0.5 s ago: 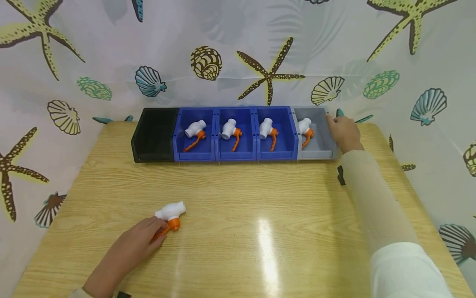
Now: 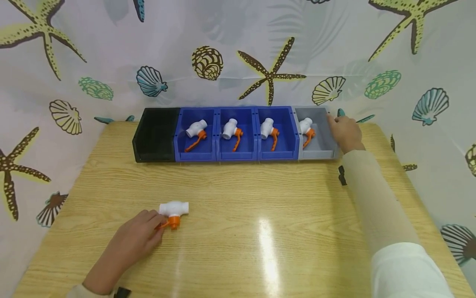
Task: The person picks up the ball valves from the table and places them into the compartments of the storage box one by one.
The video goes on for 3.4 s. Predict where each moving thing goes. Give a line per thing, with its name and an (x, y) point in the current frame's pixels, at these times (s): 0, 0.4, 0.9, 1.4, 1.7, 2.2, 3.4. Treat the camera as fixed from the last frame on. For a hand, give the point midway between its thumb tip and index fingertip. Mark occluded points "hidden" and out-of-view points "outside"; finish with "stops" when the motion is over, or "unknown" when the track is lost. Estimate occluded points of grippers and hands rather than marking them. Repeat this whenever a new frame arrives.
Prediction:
white ball valve with orange handle: (173, 212) (169, 204) (156, 178) (152, 146) (156, 135) (159, 130) (163, 129)
left hand: (170, 223) (167, 212) (156, 191) (155, 161) (160, 147) (165, 140) (167, 140)

